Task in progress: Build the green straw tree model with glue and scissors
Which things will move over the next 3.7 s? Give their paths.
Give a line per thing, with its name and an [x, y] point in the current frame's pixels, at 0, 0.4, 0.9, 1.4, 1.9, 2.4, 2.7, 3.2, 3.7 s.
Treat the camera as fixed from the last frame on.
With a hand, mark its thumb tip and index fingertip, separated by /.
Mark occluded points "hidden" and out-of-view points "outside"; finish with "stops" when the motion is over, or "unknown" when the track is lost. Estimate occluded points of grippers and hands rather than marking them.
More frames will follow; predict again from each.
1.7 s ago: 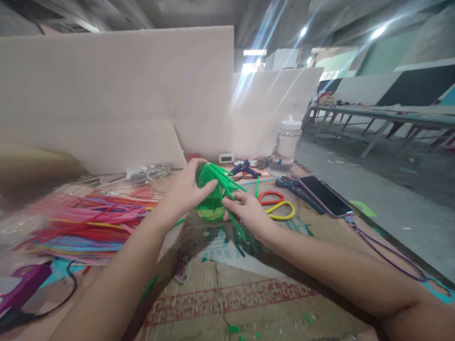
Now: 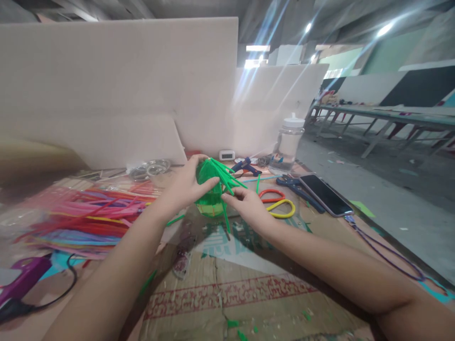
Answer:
right hand: [221, 195]/[226, 203] [230, 193]/[233, 197] [241, 196]/[241, 201] [225, 197]/[225, 196] [223, 195]/[224, 199] [221, 198]/[222, 201] [220, 198]/[221, 202] [221, 197]/[223, 202] [252, 196]/[249, 198]

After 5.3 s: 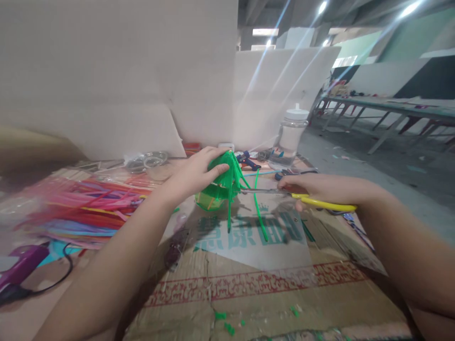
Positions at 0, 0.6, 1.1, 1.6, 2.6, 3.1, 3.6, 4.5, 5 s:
green straw tree model: [220, 182] [222, 182] [221, 182] [219, 182] [205, 182] stops
scissors with red and yellow handles: [291, 195] [283, 196] [278, 195] [275, 195] hidden [252, 216] stops
left hand: [228, 166]/[231, 150] [230, 165]/[232, 151] [230, 165]/[231, 151] [229, 165]/[230, 150] [206, 171]/[204, 147] [208, 170]/[203, 152] [211, 175]/[208, 155] [213, 179]/[210, 155] [210, 176]/[205, 153]
right hand: [291, 204]/[281, 193] [283, 206]/[274, 199] [276, 208]/[275, 201] [273, 209]/[272, 203] unknown

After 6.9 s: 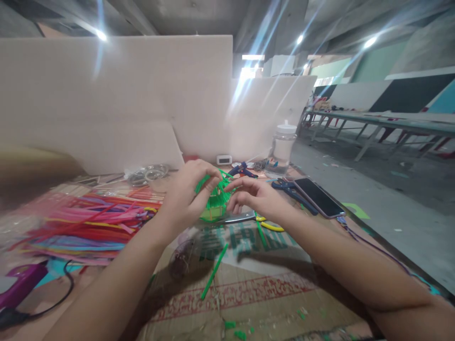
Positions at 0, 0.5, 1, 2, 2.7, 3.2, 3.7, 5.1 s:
left hand: [218, 179]/[221, 182] [235, 202]/[238, 207] [212, 180]/[213, 188] [167, 162]/[170, 150] [212, 184]/[207, 162] stops
right hand: [231, 196]/[225, 193] [228, 212]/[226, 195] [227, 202]/[225, 194] [235, 181]/[240, 192] [225, 193]/[219, 191] [227, 191]/[228, 198] [222, 200]/[218, 198] [265, 152]/[271, 153]

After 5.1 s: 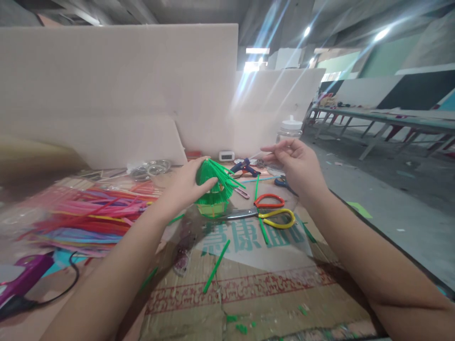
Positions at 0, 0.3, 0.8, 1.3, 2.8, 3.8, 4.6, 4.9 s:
left hand: [217, 179]/[211, 159] [218, 179]/[212, 160] [218, 182]/[215, 162] [219, 185]/[216, 164] [210, 170]/[208, 156] [230, 184]/[236, 184] [194, 160]/[191, 175] [204, 170]/[200, 151]
right hand: [271, 148]/[276, 149] [246, 167]/[248, 177] [230, 189]/[227, 188] [230, 190]/[230, 189] [234, 185]/[243, 188] [238, 186]/[228, 186] [250, 171]/[261, 191] [241, 183]/[235, 185]

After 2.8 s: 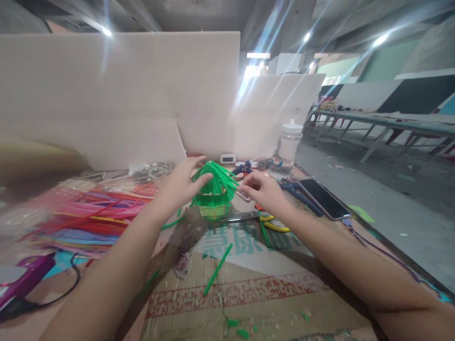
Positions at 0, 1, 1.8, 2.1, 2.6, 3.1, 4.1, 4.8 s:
left hand: [212, 173]/[209, 159] [231, 187]/[238, 187] [197, 163]/[193, 178] [206, 172]/[201, 153] [216, 178]/[212, 163] [216, 177]/[211, 163] [214, 176]/[209, 163] [218, 180]/[212, 165]
right hand: [235, 187]/[244, 191] [240, 189]/[230, 189] [251, 174]/[262, 194] [242, 186]/[237, 187] [236, 197]/[222, 185] [238, 194]/[226, 186] [256, 196]/[259, 202] [245, 176]/[246, 172]

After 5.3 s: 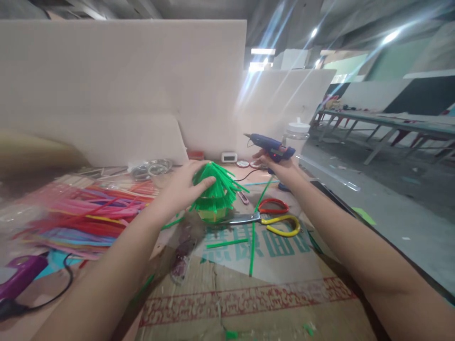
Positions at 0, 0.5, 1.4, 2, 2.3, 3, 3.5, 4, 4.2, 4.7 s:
blue hot glue gun: [271, 147] [276, 140] [261, 191] [260, 193] [260, 193] [262, 191] [262, 192] stops
right hand: [258, 157]/[255, 156] [262, 151]/[260, 156] [250, 199]/[262, 199] [249, 202]/[264, 201] [249, 202]/[263, 201] [248, 200]/[261, 199] [248, 200]/[262, 201] [251, 203]/[263, 202] stops

